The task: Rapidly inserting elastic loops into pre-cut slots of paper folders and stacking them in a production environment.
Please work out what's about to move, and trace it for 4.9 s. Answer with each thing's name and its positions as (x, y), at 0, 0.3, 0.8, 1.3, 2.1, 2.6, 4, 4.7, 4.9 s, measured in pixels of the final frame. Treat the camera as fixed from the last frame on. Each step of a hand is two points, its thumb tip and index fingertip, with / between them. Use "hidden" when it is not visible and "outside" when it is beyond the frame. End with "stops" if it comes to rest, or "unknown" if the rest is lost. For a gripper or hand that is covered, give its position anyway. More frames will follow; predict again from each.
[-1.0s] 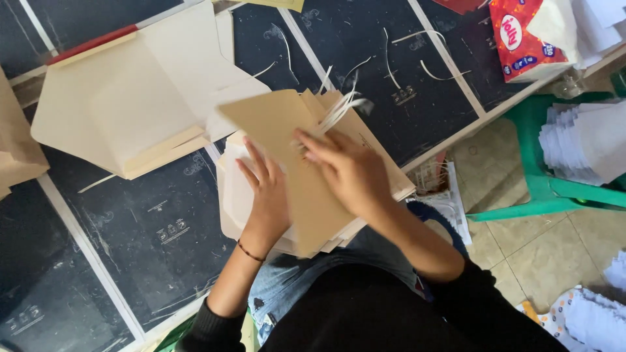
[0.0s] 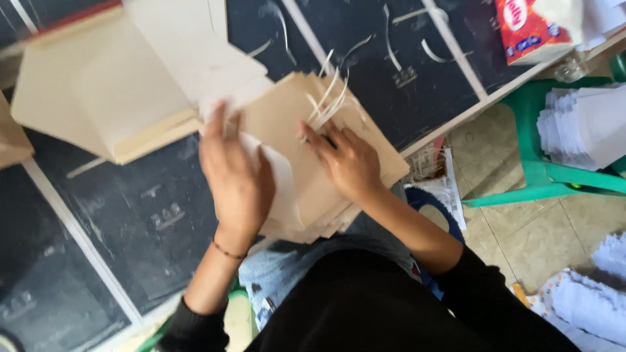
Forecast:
tan paper envelope folder: (129, 80) (129, 80) (129, 80) (134, 76) (286, 151) (286, 152) (287, 151) (291, 141) (294, 149)
bunch of white strips with small tool: (328, 106) (326, 109) (327, 110) (328, 110) (443, 27) (307, 45) (376, 159) (384, 69) (359, 82)
left hand: (259, 148)/(246, 116) (326, 147)/(311, 113) (291, 110)/(285, 70) (166, 133)/(159, 133) (319, 204)/(310, 200) (328, 191)/(314, 160) (327, 192)/(319, 155) (315, 204)/(268, 124) (322, 207)/(283, 120)
right hand: (309, 145)/(299, 125) (314, 145)/(318, 142) (315, 144)/(307, 127) (317, 143)/(305, 126) (428, 49)/(422, 23) (299, 93)/(291, 83) (370, 191)/(354, 178) (400, 71)/(377, 65) (335, 99)/(323, 108)

